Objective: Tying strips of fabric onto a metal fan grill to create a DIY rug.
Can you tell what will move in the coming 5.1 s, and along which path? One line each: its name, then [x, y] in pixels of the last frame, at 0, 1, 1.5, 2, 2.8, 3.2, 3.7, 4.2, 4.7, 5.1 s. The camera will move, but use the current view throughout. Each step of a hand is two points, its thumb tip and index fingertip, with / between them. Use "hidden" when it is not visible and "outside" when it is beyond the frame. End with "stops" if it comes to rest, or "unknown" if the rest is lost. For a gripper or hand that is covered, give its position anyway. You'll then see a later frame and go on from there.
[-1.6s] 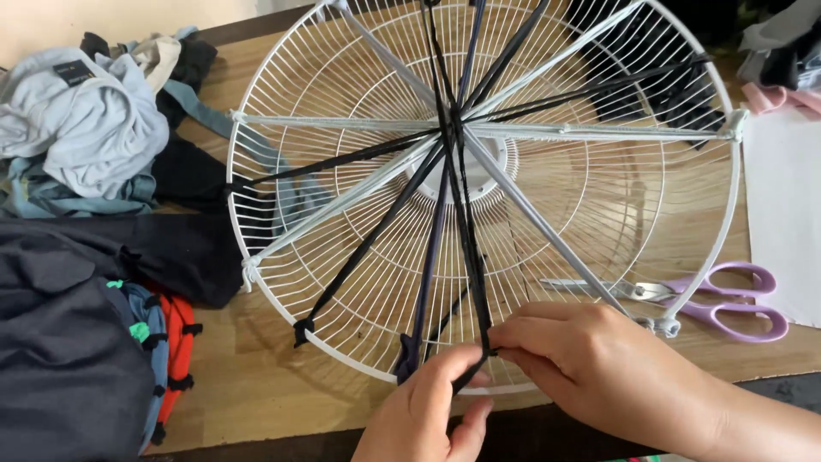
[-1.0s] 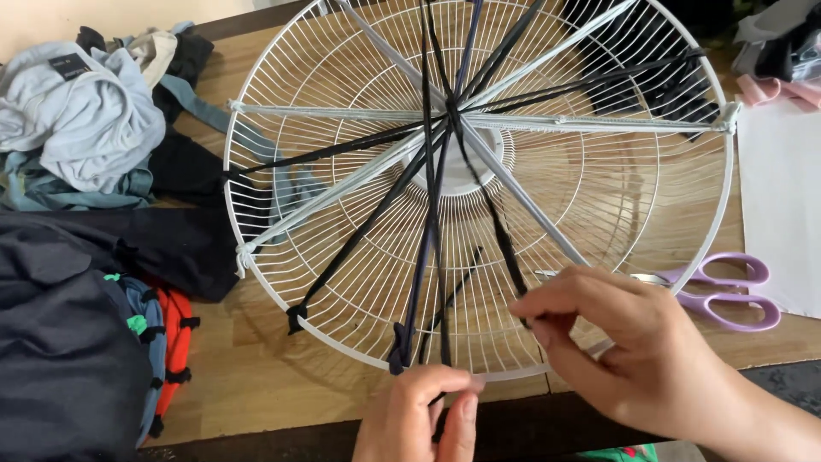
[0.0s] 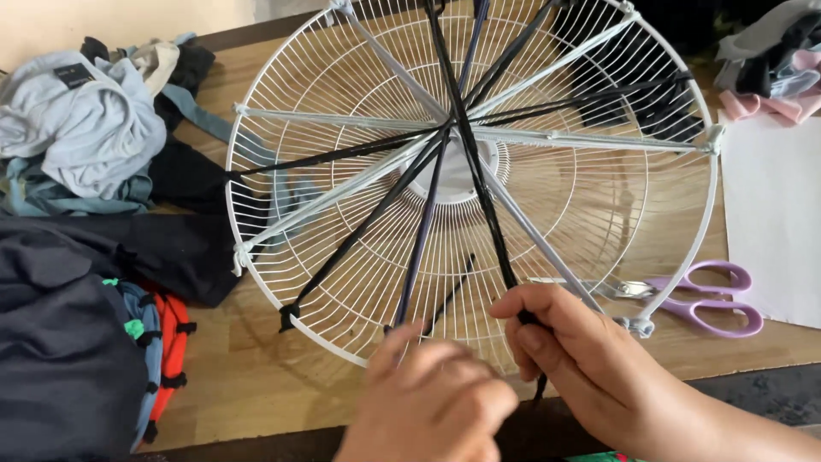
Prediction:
white wire fan grill with tied fabric spokes: [470, 164] [471, 173] [468, 171] [478, 168] [471, 169] [474, 166] [479, 173] [474, 193] [481, 167] [481, 171]
long black fabric strip: [480, 187] [466, 197] [463, 196] [464, 196] [459, 197] [462, 194] [458, 203] [462, 221] [462, 191] [462, 197]
left hand: [491, 427]/[495, 397] [448, 394]/[459, 374] [500, 397]/[508, 369] [486, 394]/[488, 376] [471, 404]/[481, 385] [474, 398]/[473, 387] [489, 403]/[490, 398] [480, 396]/[484, 388] [494, 374]/[458, 326] [476, 373]/[479, 356]
right hand: [523, 340]/[502, 317] [532, 442]/[500, 422] [531, 429]/[513, 407] [524, 398]/[512, 371] [504, 386]/[513, 366] [509, 410]/[501, 372] [504, 375]/[497, 369] [503, 399]/[508, 388] [492, 365]/[477, 351] [491, 347]/[485, 333]

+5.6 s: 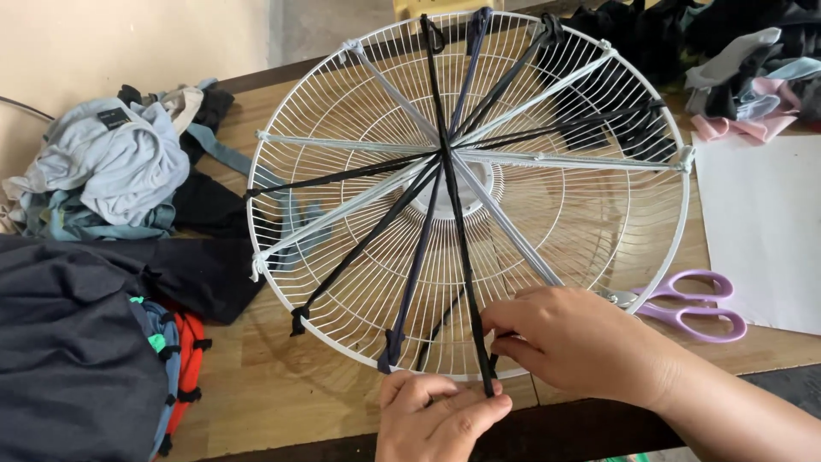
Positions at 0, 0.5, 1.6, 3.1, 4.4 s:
long black fabric strip: [457, 208] [454, 205] [458, 205] [445, 195] [449, 199]
left hand: [502, 414]/[500, 399] [501, 408]/[511, 387] [474, 384]/[475, 359] [449, 314]/[423, 312] [462, 315]/[463, 331]
right hand: [496, 350]/[490, 331] [496, 356]/[502, 346] [493, 362]/[486, 353] [506, 346]/[490, 334] [504, 306]/[479, 291]

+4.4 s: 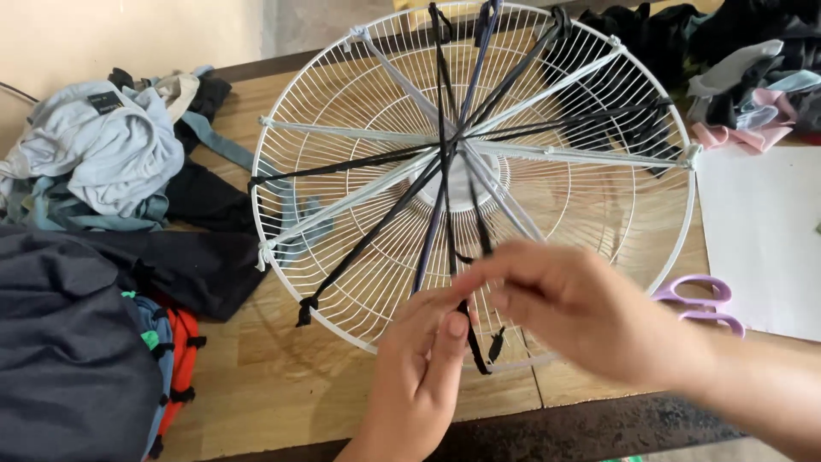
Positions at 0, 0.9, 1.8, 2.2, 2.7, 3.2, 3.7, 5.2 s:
long black fabric strip: [448, 200] [435, 209] [447, 200] [407, 164] [407, 169] [403, 168] [439, 219] [451, 221]
left hand: [461, 319]/[461, 335] [452, 328]/[472, 335] [484, 332]/[481, 364] [427, 244]/[445, 267] [462, 200]/[447, 178] [445, 175]/[443, 164] [484, 292]/[462, 306] [515, 382]/[496, 389]
right hand: [501, 309]/[476, 294] [504, 245]/[495, 284] [469, 272]/[462, 284] [442, 51]/[453, 55] [439, 145]/[456, 154] [429, 145]/[426, 152] [485, 189]/[475, 184] [460, 290]/[434, 258]

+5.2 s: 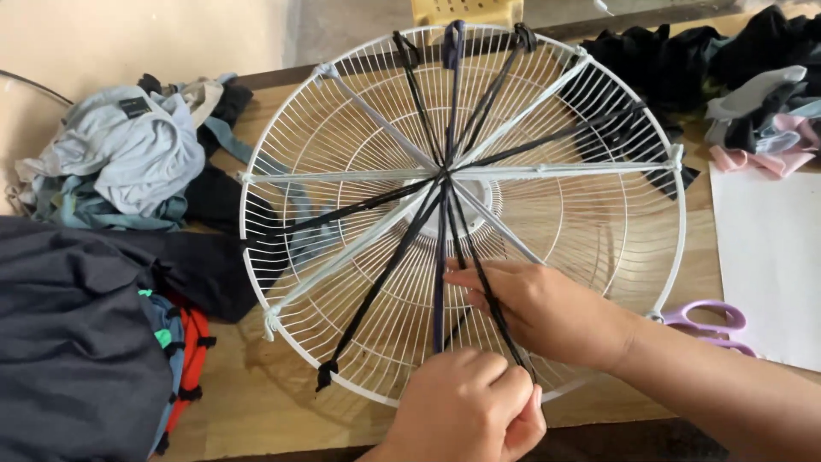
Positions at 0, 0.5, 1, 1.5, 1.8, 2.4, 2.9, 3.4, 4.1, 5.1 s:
long black fabric strip: [466, 231] [464, 233] [483, 228] [472, 226] [475, 227] [469, 225] [460, 217] stops
left hand: [525, 396]/[505, 402] [518, 390]/[501, 383] [520, 419]/[490, 373] [494, 419]/[518, 339] [487, 406]/[487, 369] [448, 379]/[449, 366] [472, 377]/[497, 351] [476, 382]/[486, 358] [484, 387]/[496, 359] [497, 390]/[502, 364]
right hand: [472, 301]/[447, 267] [502, 305]/[476, 326] [537, 323]/[527, 335] [535, 424]/[561, 421] [534, 434]/[561, 435] [526, 430]/[557, 432] [514, 414]/[533, 408] [509, 412]/[522, 405] [524, 428]/[511, 402] [502, 390]/[504, 421]

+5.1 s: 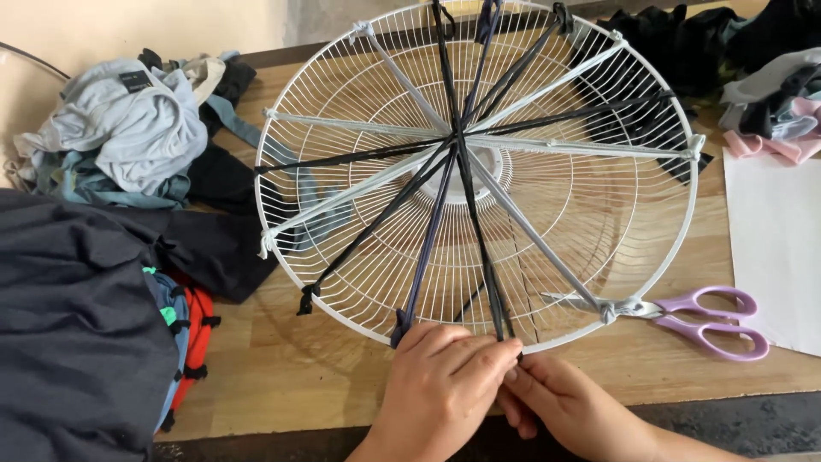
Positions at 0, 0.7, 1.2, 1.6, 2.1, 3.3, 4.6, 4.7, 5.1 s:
left hand: [506, 367]/[512, 340] [494, 367]/[501, 340] [464, 358]/[467, 334] [492, 368]/[509, 334] [493, 369]/[514, 336] [484, 372]/[500, 332] [488, 364]/[515, 320] [493, 363]/[520, 323] [485, 361]/[513, 323]
right hand: [509, 371]/[510, 402] [502, 380]/[512, 405] [495, 379]/[482, 381] [502, 389]/[502, 391] [501, 393]/[501, 389] [508, 293]/[489, 268] [506, 369]/[497, 364] [512, 365]/[506, 366] [513, 363]/[506, 364]

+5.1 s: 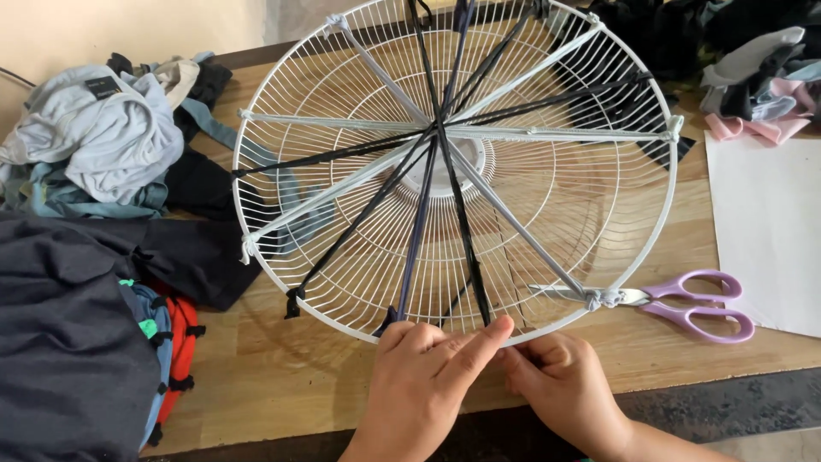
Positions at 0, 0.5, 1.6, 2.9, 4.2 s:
left hand: [477, 356]/[504, 317] [479, 355]/[492, 322] [467, 358]/[502, 325] [464, 356]/[474, 321] [460, 327]/[435, 281]
right hand: [506, 357]/[500, 357] [529, 366]/[544, 379] [492, 345]/[494, 345] [485, 349]/[491, 336] [502, 329]/[490, 329]

